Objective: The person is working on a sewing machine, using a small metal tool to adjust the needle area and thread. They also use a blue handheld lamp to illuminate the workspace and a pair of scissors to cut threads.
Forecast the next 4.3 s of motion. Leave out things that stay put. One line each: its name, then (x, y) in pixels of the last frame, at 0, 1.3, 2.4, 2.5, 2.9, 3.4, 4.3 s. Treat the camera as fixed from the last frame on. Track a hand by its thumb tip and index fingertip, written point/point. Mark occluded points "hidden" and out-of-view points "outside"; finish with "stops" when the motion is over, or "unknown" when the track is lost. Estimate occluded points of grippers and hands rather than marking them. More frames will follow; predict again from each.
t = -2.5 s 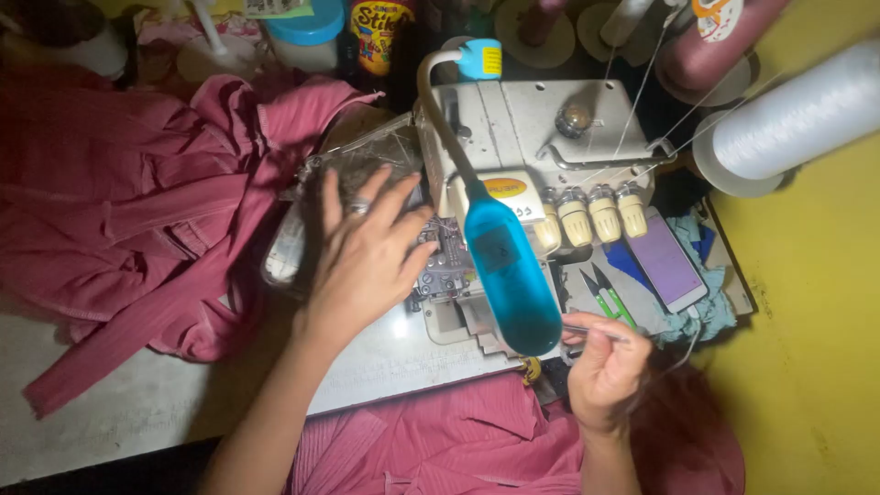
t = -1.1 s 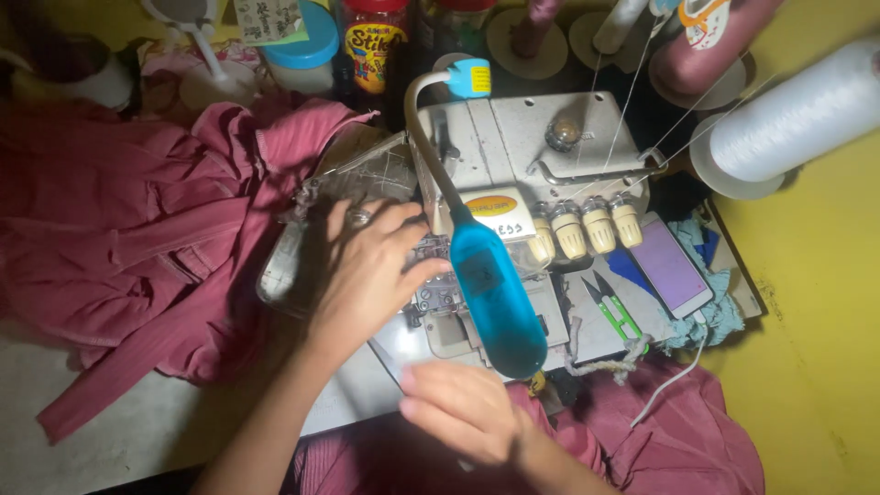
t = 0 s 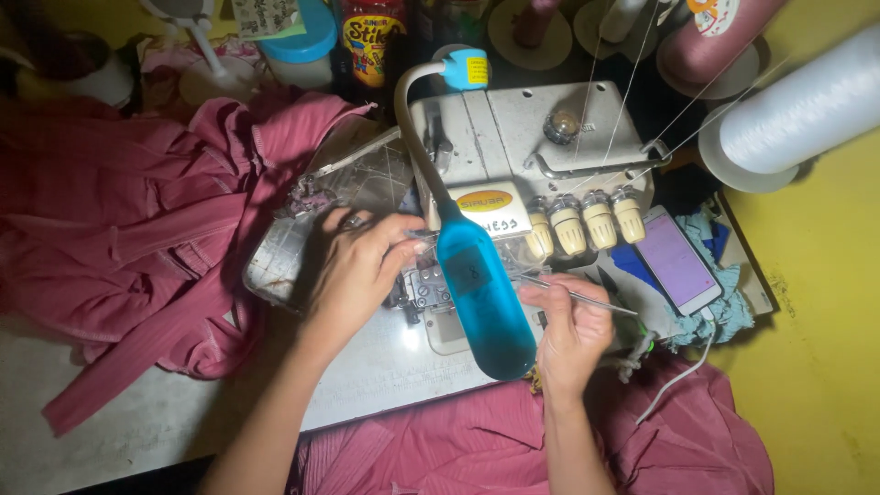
metal tweezers: (575, 294) (563, 288) hidden hidden (575, 318) (481, 260) hidden
left hand: (421, 245)/(424, 231) (415, 230)/(407, 236) (413, 238)/(408, 247) (412, 237)/(406, 245) (399, 239)/(394, 241) (403, 236)/(398, 237) (410, 237)/(402, 248)
right hand: (558, 283)/(556, 279) (532, 269)/(532, 275) (575, 342)/(562, 335) (516, 322)/(553, 336) (515, 293)/(527, 305) (501, 276)/(492, 305) (519, 317)/(558, 342)

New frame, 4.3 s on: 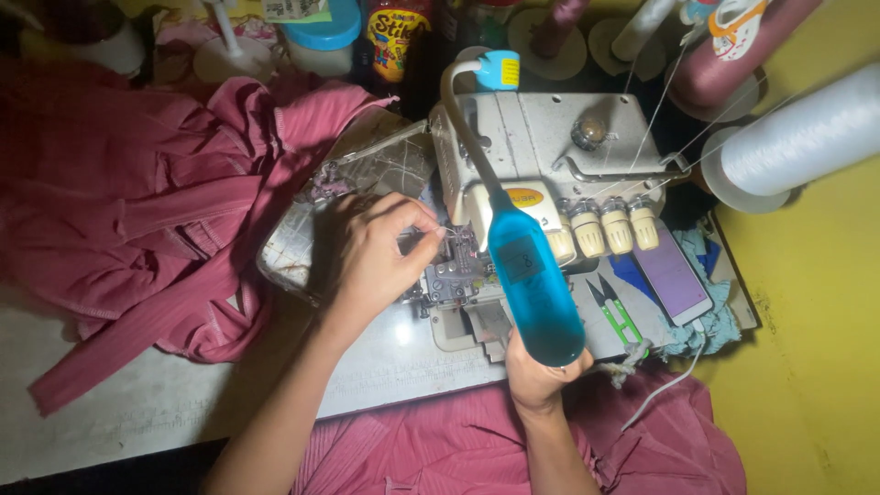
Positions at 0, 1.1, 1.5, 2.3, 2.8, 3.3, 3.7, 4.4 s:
metal tweezers: hidden (558, 297) (550, 290) (551, 335) (556, 327) (564, 341) (581, 316) (564, 348)
left hand: (437, 230)/(430, 240) (431, 232)/(431, 237) (428, 232)/(428, 237) (445, 233)/(442, 237) (447, 232)/(444, 236) (443, 230)/(436, 237) (376, 202)/(369, 177) (515, 366)/(529, 358)
right hand: (527, 319)/(568, 344) (529, 282)/(543, 284) (528, 285)/(546, 282) (534, 301)/(527, 304) (534, 287)/(537, 296) (536, 307)/(552, 314) (549, 307)/(560, 309) (551, 331)/(533, 340)

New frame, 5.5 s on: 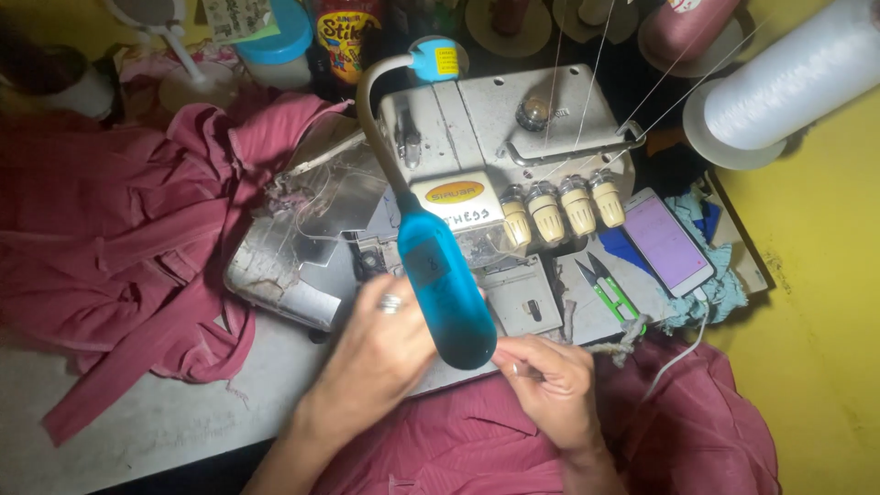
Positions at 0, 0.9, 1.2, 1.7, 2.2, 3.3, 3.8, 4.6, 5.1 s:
metal tweezers: hidden (529, 286) (508, 289) (515, 277) (520, 283) (562, 310) (527, 301) (494, 304) (499, 314)
left hand: (427, 314)/(438, 328) (449, 302)/(450, 305) (444, 298)/(446, 290) (438, 297)/(443, 282) (451, 295)/(454, 281) (440, 300)/(435, 314) (495, 354)/(516, 337) (399, 306)/(400, 311) (425, 332)/(426, 352)
right hand: (494, 351)/(491, 347) (507, 272)/(483, 314) (473, 281)/(483, 323) (497, 267)/(463, 305) (468, 287)/(467, 285) (547, 308)/(535, 298) (484, 316)/(480, 317) (476, 301)/(480, 311) (481, 312)/(477, 316)

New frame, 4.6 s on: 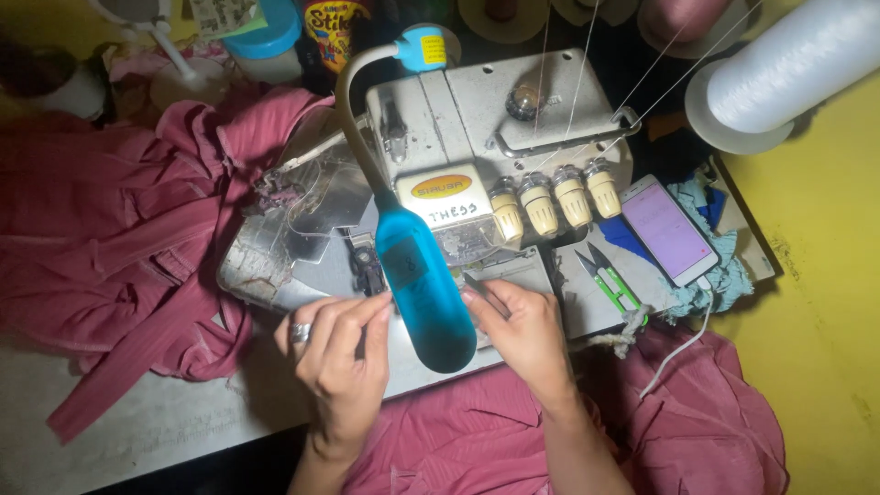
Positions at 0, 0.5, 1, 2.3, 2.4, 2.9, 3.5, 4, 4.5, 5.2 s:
metal tweezers: (488, 297) (493, 307) (506, 293) (535, 285) (532, 284) (509, 294) (586, 309) (539, 302) (530, 303) (528, 304)
left hand: (388, 303)/(389, 309) (420, 326)/(422, 346) (482, 332)/(473, 344) (444, 307)/(476, 303) (442, 309)/(470, 308) (449, 309)/(476, 303) (437, 305)/(423, 331) (442, 304)/(430, 317) (444, 290)/(437, 317) (438, 304)/(431, 314)
right hand: (469, 295)/(474, 305) (475, 305)/(471, 310) (467, 293)/(463, 293) (496, 279)/(476, 291) (503, 275)/(474, 305) (474, 297)/(470, 311) (602, 286)/(519, 280) (518, 297)/(513, 274) (506, 293)/(502, 274) (502, 296)/(500, 277)

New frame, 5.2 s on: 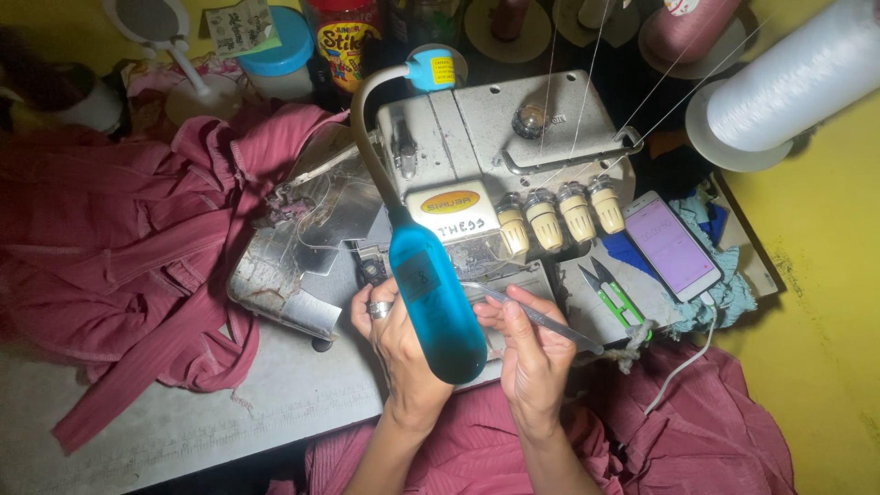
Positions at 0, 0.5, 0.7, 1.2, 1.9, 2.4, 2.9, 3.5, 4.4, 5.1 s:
metal tweezers: (536, 316) (537, 318) (537, 319) (538, 317) (534, 286) stops
left hand: (449, 314)/(441, 325) (447, 314)/(441, 325) (447, 314)/(441, 325) (449, 314)/(440, 324) (455, 318)/(410, 284) (447, 317)/(415, 285) (445, 317)/(419, 284) (445, 315)/(421, 285) (445, 311)/(426, 288) (445, 308)/(438, 309)
right hand: (511, 308)/(508, 289) (510, 308)/(507, 292) (510, 308)/(508, 290) (512, 307)/(509, 293) (504, 269)/(513, 274) stops

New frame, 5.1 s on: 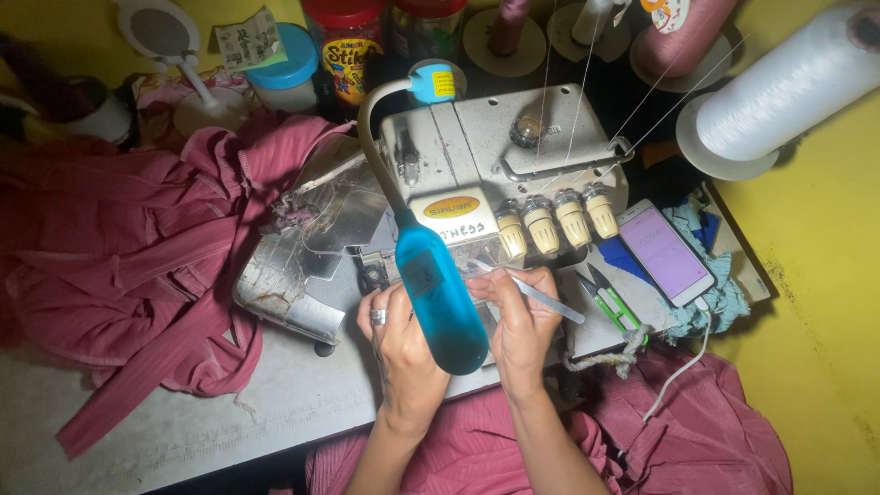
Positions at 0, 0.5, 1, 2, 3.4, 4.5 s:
metal tweezers: (529, 292) (529, 292) (529, 291) (540, 318) (537, 294) (536, 292)
left hand: (445, 311)/(439, 312) (445, 310)/(440, 312) (446, 310)/(439, 310) (429, 293)/(431, 295) (415, 307)/(434, 307) (412, 305)/(433, 309)
right hand: (500, 272)/(509, 278) (500, 272)/(509, 278) (499, 271)/(507, 278) (504, 312)/(514, 308) (502, 271)/(510, 279) (500, 269)/(506, 278)

